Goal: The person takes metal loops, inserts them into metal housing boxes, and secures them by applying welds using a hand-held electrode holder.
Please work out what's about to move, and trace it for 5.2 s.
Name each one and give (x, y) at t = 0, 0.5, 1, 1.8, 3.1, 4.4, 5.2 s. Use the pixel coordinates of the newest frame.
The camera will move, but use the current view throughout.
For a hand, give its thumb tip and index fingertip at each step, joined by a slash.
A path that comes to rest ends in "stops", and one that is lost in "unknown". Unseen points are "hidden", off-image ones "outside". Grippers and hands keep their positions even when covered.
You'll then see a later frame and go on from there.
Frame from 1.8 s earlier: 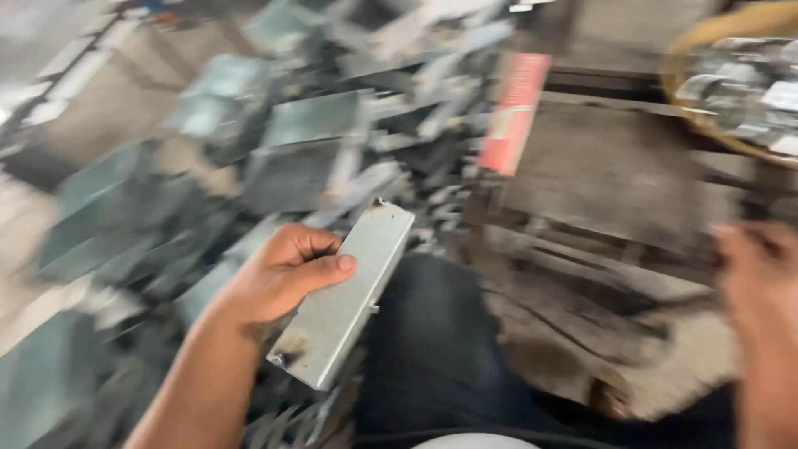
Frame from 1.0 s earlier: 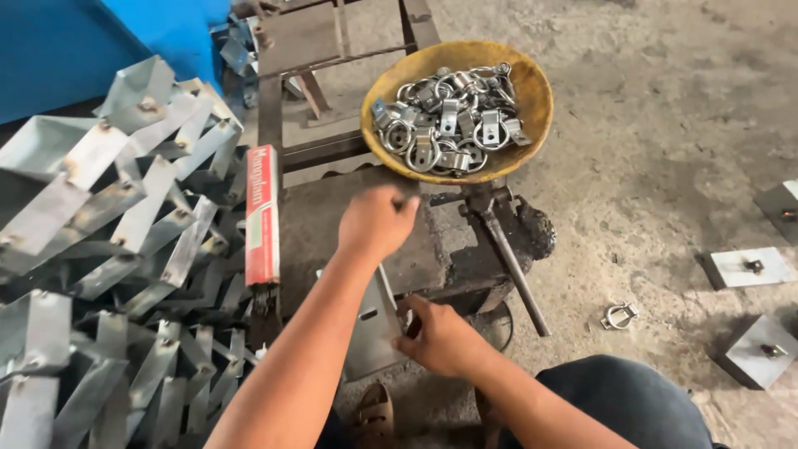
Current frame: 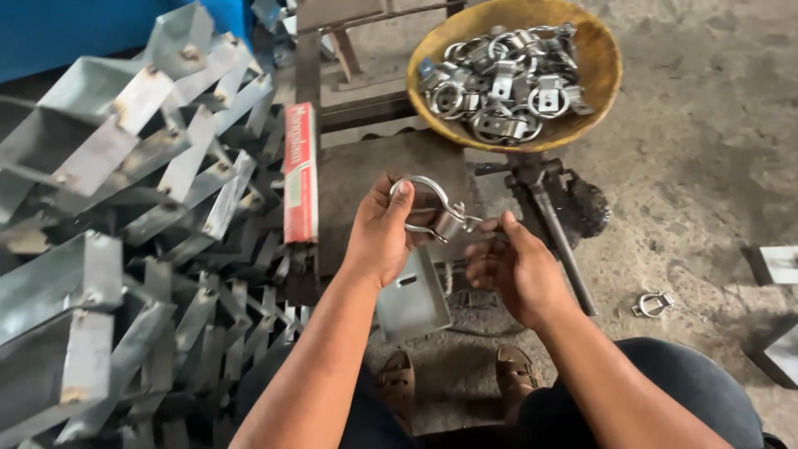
galvanized metal housing box: (409, 293) (409, 293) (409, 293) (406, 282) (367, 214) (396, 213) (419, 278)
metal loop with bracket: (430, 212) (411, 251) (423, 243) (397, 253) (361, 198) (388, 199) (419, 290)
steel hammer: (552, 224) (552, 224) (552, 224) (524, 204) (532, 202) (539, 228) (539, 228)
left hand: (406, 184)/(415, 187) (377, 212)/(396, 218) (383, 211)/(413, 213) (394, 227)/(394, 213) (380, 266)/(372, 251) (381, 196)/(381, 190) (347, 249)/(348, 254)
right hand: (513, 217)/(481, 232) (443, 260)/(454, 247) (455, 278)/(435, 247) (539, 231)/(548, 201) (552, 229)/(550, 201) (582, 242)/(584, 225) (450, 284)/(449, 308)

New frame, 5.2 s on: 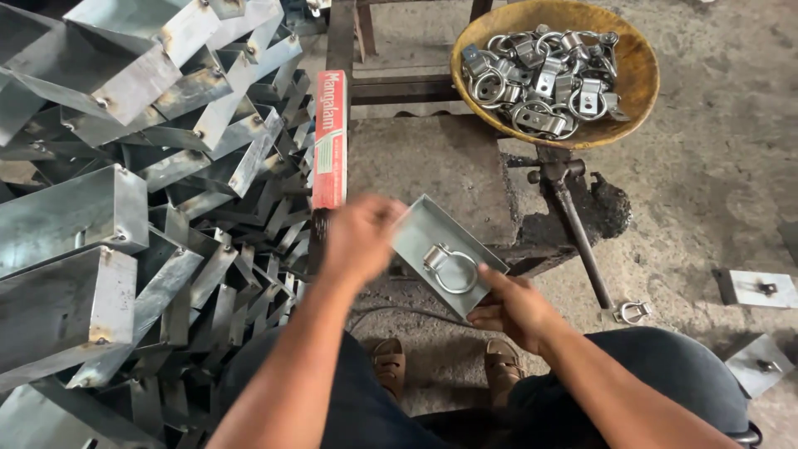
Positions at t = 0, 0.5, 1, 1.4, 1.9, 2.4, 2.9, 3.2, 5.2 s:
galvanized metal housing box: (446, 258) (423, 244) (458, 266) (456, 267) (454, 268) (446, 263) (442, 263) (441, 260) (430, 197)
metal loop with bracket: (450, 268) (470, 266) (445, 240) (442, 240) (441, 241) (434, 237) (426, 236) (432, 232) (430, 187)
steel hammer: (574, 224) (564, 215) (572, 201) (524, 247) (723, 358) (645, 241) (486, 273) (534, 218) (570, 221)
left hand: (402, 212)/(395, 218) (501, 294)/(468, 274) (437, 225)/(441, 203) (438, 215)/(436, 208) (437, 214)/(436, 208) (425, 215)/(429, 201) (411, 210)/(407, 206) (422, 212)/(412, 208) (423, 186)/(424, 180)
right hand: (485, 265)/(474, 290) (560, 235)/(580, 231) (569, 242)/(586, 225) (533, 305)/(545, 261) (615, 311)/(645, 273) (609, 311)/(642, 298) (513, 322)/(519, 278) (557, 265)/(564, 231) unknown

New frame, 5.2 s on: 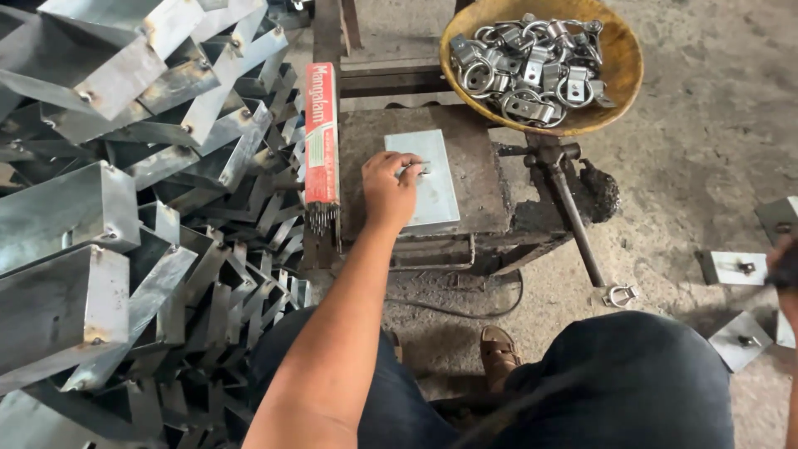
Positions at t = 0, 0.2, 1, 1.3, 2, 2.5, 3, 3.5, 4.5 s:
welding electrode holder: hidden (728, 195) (564, 215) (551, 201) (506, 229) (505, 229) (506, 225) (504, 227) (500, 230)

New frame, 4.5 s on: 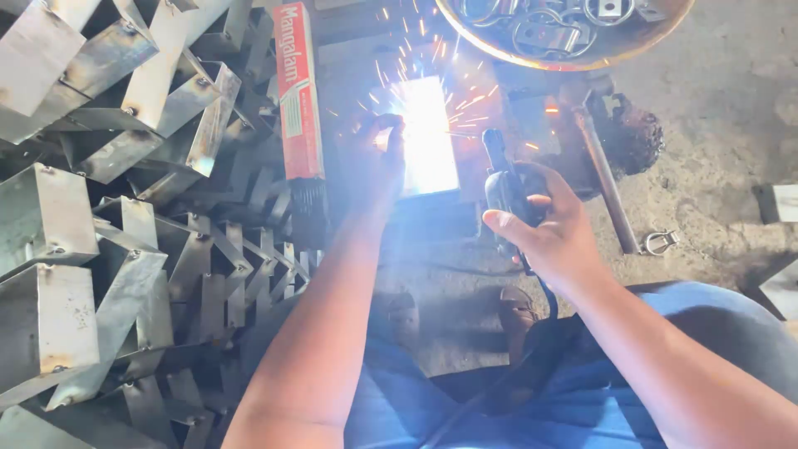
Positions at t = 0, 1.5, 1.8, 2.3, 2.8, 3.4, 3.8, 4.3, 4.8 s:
galvanized metal housing box: (421, 137) (410, 154) (408, 149) (417, 167) (421, 172) (427, 156) stops
metal loop with bracket: hidden (409, 145) (404, 135) (408, 144) (418, 167) (427, 167) (434, 166) stops
welding electrode holder: (509, 193) (586, 139) (590, 149) (600, 160) (544, 192) (545, 192) (526, 198) (526, 202) (551, 163)
left hand: (402, 131)/(399, 124) (459, 208)/(376, 182) (445, 187)/(370, 169) (359, 230)/(451, 214) (374, 229)/(360, 135) (387, 268)/(353, 222) (444, 321)/(439, 285) (441, 318)/(436, 291) (444, 328)/(437, 293)
right hand: (489, 219)/(514, 169) (586, 126)/(596, 112) (590, 136)/(600, 121) (599, 154)/(616, 130) (522, 206)/(543, 162) (511, 211)/(520, 169) (510, 224)/(522, 160) (505, 226)/(528, 168) (549, 198)/(563, 140)

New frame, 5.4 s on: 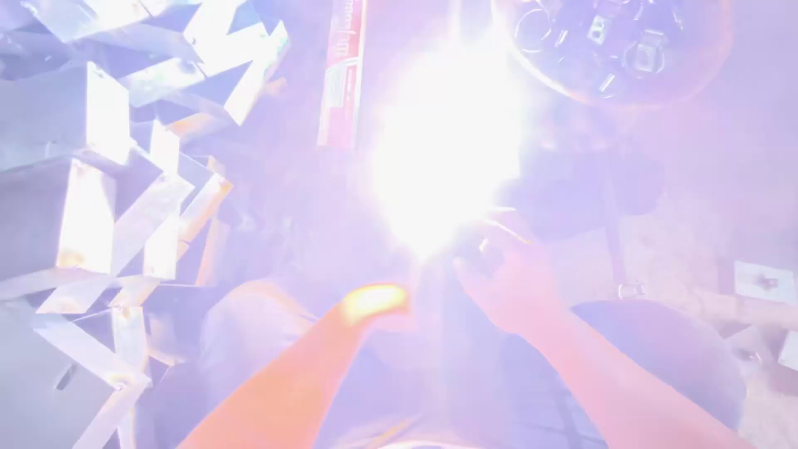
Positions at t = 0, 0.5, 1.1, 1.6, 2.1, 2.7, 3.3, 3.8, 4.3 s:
galvanized metal housing box: (453, 150) (453, 150) (453, 150) (453, 150) (453, 150) (453, 150) (453, 150) (453, 150) (444, 125)
metal loop with bracket: (457, 159) (457, 159) (457, 159) (457, 159) (457, 159) (457, 159) (457, 159) (457, 159) (469, 119)
welding electrode holder: (489, 243) (453, 228) (451, 235) (461, 233) (458, 229) (466, 233) (547, 203) outside (636, 426)
left hand: (426, 320)/(424, 292) (433, 319)/(442, 303) (438, 323)/(443, 289) (436, 321)/(442, 283) (434, 322)/(444, 303) (433, 320)/(434, 292) (438, 323)/(436, 301) (420, 199)/(390, 128) (429, 171)/(438, 81)
right hand: (461, 264)/(459, 218) (463, 255)/(463, 210) (462, 273)/(461, 227) (469, 262)/(467, 217) (469, 257)/(469, 215) (472, 258)/(471, 213) (528, 220)/(549, 177) (790, 335)/(770, 322) (651, 414)/(621, 403)

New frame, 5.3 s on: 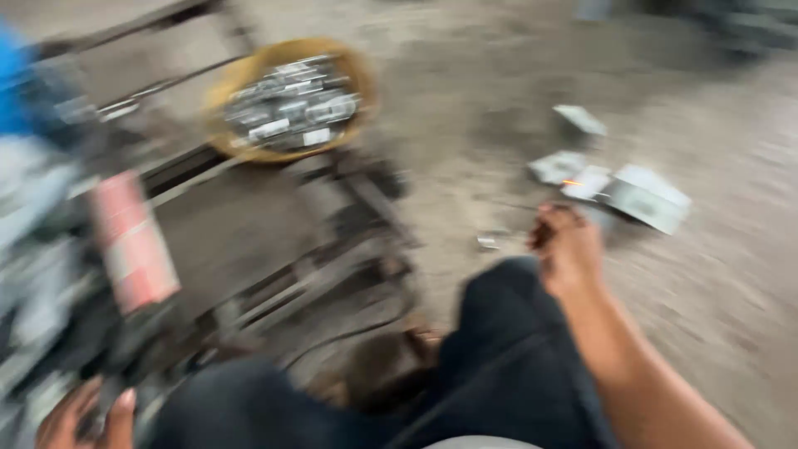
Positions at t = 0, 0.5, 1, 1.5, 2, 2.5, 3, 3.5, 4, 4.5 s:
steel hammer: (372, 200) (372, 200) (372, 200) (372, 200) (372, 200) (372, 200) (372, 200) (372, 200) (341, 163) (321, 166)
dark metal housing box: hidden outside outside (219, 287) (244, 280) (257, 303) (257, 303) (257, 303) (259, 284) (255, 278)
metal loop with bracket: hidden hidden hidden hidden hidden (196, 106) (211, 233) (221, 270) (215, 259) (211, 260)
left hand: (144, 371)/(116, 363) outside outside (233, 278)/(233, 287) (234, 159)/(226, 169) (200, 108)/(202, 116) (145, 229)/(171, 218) (178, 247)/(207, 250) (199, 238)/(205, 233) (199, 240)/(196, 232)

